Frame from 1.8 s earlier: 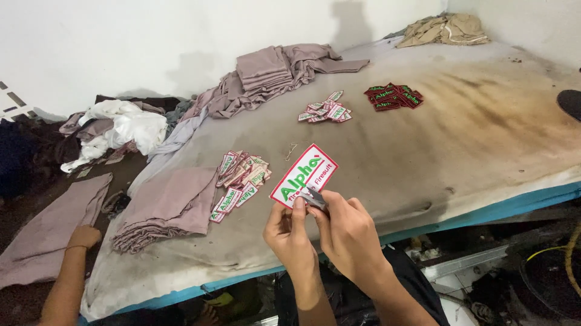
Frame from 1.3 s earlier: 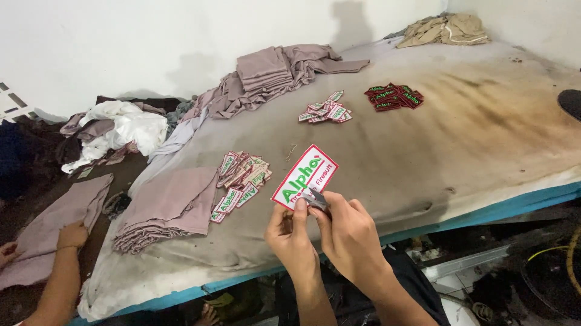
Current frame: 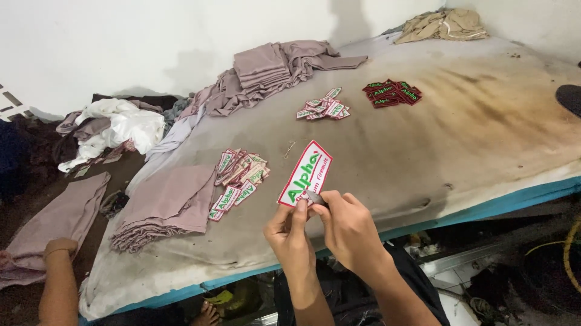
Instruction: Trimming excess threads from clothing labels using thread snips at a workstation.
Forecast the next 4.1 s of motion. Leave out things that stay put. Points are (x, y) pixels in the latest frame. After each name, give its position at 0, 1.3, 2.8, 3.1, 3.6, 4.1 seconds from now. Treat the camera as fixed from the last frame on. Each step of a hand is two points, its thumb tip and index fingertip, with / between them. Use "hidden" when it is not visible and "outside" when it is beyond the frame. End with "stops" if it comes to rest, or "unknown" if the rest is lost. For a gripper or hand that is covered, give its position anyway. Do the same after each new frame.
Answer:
white Alpha label with red border: (305, 174) (305, 189) (279, 190) stops
metal thread snips: (315, 197) (353, 184) (326, 195) (323, 198) (318, 199) (313, 200)
left hand: (302, 202)/(309, 199) (330, 211)/(331, 208) (296, 199)/(303, 195) (296, 199)/(304, 195) (298, 199)/(304, 195) (299, 201)/(305, 200)
right hand: (320, 208)/(321, 211) (336, 187)/(337, 198) (326, 203)/(331, 195) (320, 204)/(327, 194) (320, 203)/(325, 197) (318, 202)/(321, 198)

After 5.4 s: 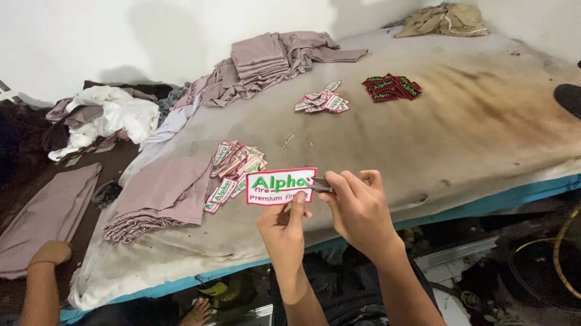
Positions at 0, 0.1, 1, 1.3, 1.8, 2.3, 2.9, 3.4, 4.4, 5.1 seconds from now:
white Alpha label with red border: (281, 186) (282, 186) (278, 187) (279, 189) (276, 189) (277, 188) (275, 190) (273, 196) (275, 199) (280, 193)
metal thread snips: (321, 185) (320, 187) (323, 185) (323, 187) (321, 187) (320, 185) (317, 187) (314, 190) (312, 192) (341, 200)
right hand: (323, 191)/(326, 182) (325, 189)/(327, 191) (324, 191)/(329, 185) (326, 191)/(329, 187) (322, 195)/(322, 187) (321, 191)/(322, 183) (319, 194)/(319, 186) (321, 194)/(321, 187) (319, 196)/(317, 193) (318, 194)/(321, 199)

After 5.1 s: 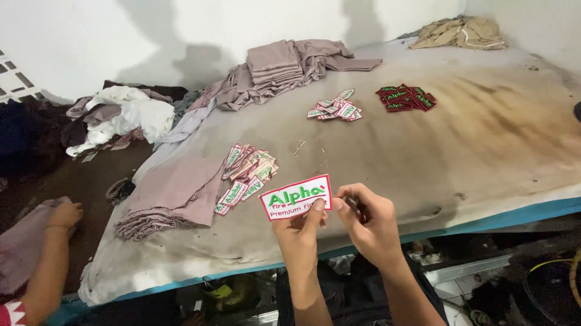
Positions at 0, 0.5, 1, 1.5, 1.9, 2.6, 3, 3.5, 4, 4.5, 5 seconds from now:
white Alpha label with red border: (296, 198) (317, 198) (327, 200) (321, 183) (319, 186) (316, 187) (316, 189) (312, 194) stops
metal thread snips: (359, 208) (373, 199) (382, 200) (368, 192) (332, 195) (337, 195) (336, 196) (332, 200) (327, 204) stops
left hand: (319, 202)/(320, 202) (304, 197)/(304, 191) (283, 202)/(286, 197) (311, 195)/(314, 194) (303, 199)/(311, 199) (301, 202)/(307, 202) (302, 204)/(307, 196) (312, 204)/(313, 207) (310, 204)/(313, 215) stops
right hand: (335, 201)/(337, 206) (346, 197)/(345, 200) (355, 198)/(357, 201) (352, 190)/(366, 185) (330, 203)/(336, 196) (331, 204)/(340, 198) (331, 207)/(338, 200) (328, 209)/(331, 202) (327, 210)/(329, 211) (327, 211)/(330, 208) (329, 211)/(331, 217)

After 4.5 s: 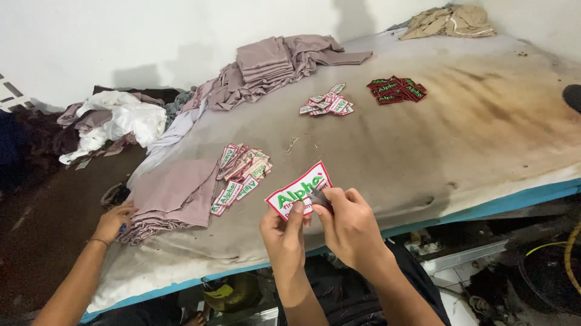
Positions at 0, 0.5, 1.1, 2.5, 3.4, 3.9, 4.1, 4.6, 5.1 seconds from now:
white Alpha label with red border: (299, 192) (300, 193) (295, 194) (294, 189) (289, 184) (301, 183) (298, 182) (323, 189) (333, 192)
metal thread snips: (320, 198) (317, 199) (323, 193) (384, 196) (325, 195) (331, 192) (330, 190) (357, 174) (345, 200)
left hand: (298, 203)/(304, 211) (298, 201)/(303, 212) (292, 204)/(301, 218) (300, 191)/(302, 196) (286, 186)/(289, 188) (299, 183)/(297, 186) (292, 184)/(294, 184) (325, 192)/(322, 183) (333, 197)/(328, 198)
right hand: (319, 208)/(321, 204) (319, 207)/(323, 214) (320, 202)/(323, 197) (384, 203)/(363, 193) (323, 203)/(318, 188) (328, 193)/(319, 182) (329, 191)/(320, 191) (357, 177)/(352, 169) (349, 212)/(350, 194)

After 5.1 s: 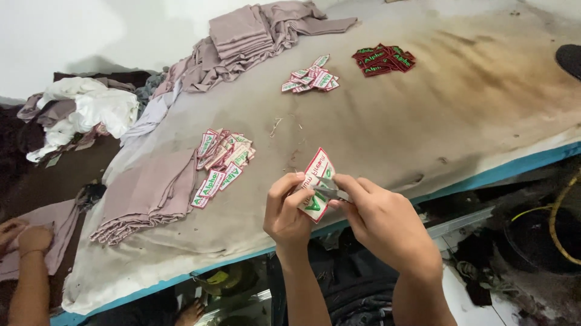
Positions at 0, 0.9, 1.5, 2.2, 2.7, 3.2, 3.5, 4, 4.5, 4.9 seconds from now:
white Alpha label with red border: (316, 185) (301, 176) (303, 165) (297, 165) (295, 166) (293, 164) (292, 171) (292, 173) (300, 165) (301, 151)
metal thread snips: (330, 190) (355, 163) (338, 160) (323, 158) (313, 160) (312, 160) (310, 162) (308, 161) (329, 154) (326, 140)
left hand: (316, 190)/(311, 191) (309, 166)/(297, 174) (301, 162)/(307, 166) (292, 162)/(300, 165) (290, 166)/(299, 170) (290, 163)/(299, 169) (300, 169)/(300, 171) (300, 171)/(299, 173) (281, 165)/(295, 174) (241, 187)/(240, 181)
right hand: (336, 203)/(335, 184) (343, 175)/(339, 140) (325, 159)/(321, 164) (322, 168)/(327, 156) (314, 168)/(317, 159) (313, 167)/(315, 160) (307, 167)/(311, 163) (308, 164)/(310, 165) (313, 157)/(314, 166) (314, 144)/(317, 152)

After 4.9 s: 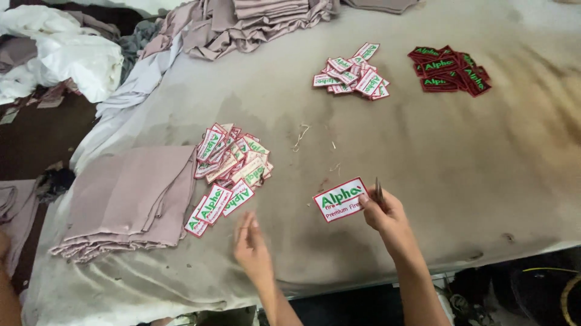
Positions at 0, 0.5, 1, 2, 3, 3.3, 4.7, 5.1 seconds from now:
white Alpha label with red border: (341, 200) (370, 66) (341, 76) stops
metal thread snips: (379, 196) (401, 82) (340, 140) (345, 140) (304, 151) stops
white Alpha label with red border: (237, 197) (237, 197) (238, 195) (311, 145) (306, 146) (308, 145) (304, 142) (305, 139)
left hand: (253, 224)/(252, 213) (252, 223)/(244, 214) (229, 199)/(216, 198) (298, 147)/(295, 147) (285, 147)/(287, 153) (289, 147)/(290, 153) (285, 148)/(287, 153) (293, 148)/(286, 145)
right hand: (362, 197)/(363, 208) (386, 72)/(387, 81) (338, 142)/(339, 138) (329, 139)/(329, 137) (311, 157)/(311, 149) (308, 156)/(309, 150) stops

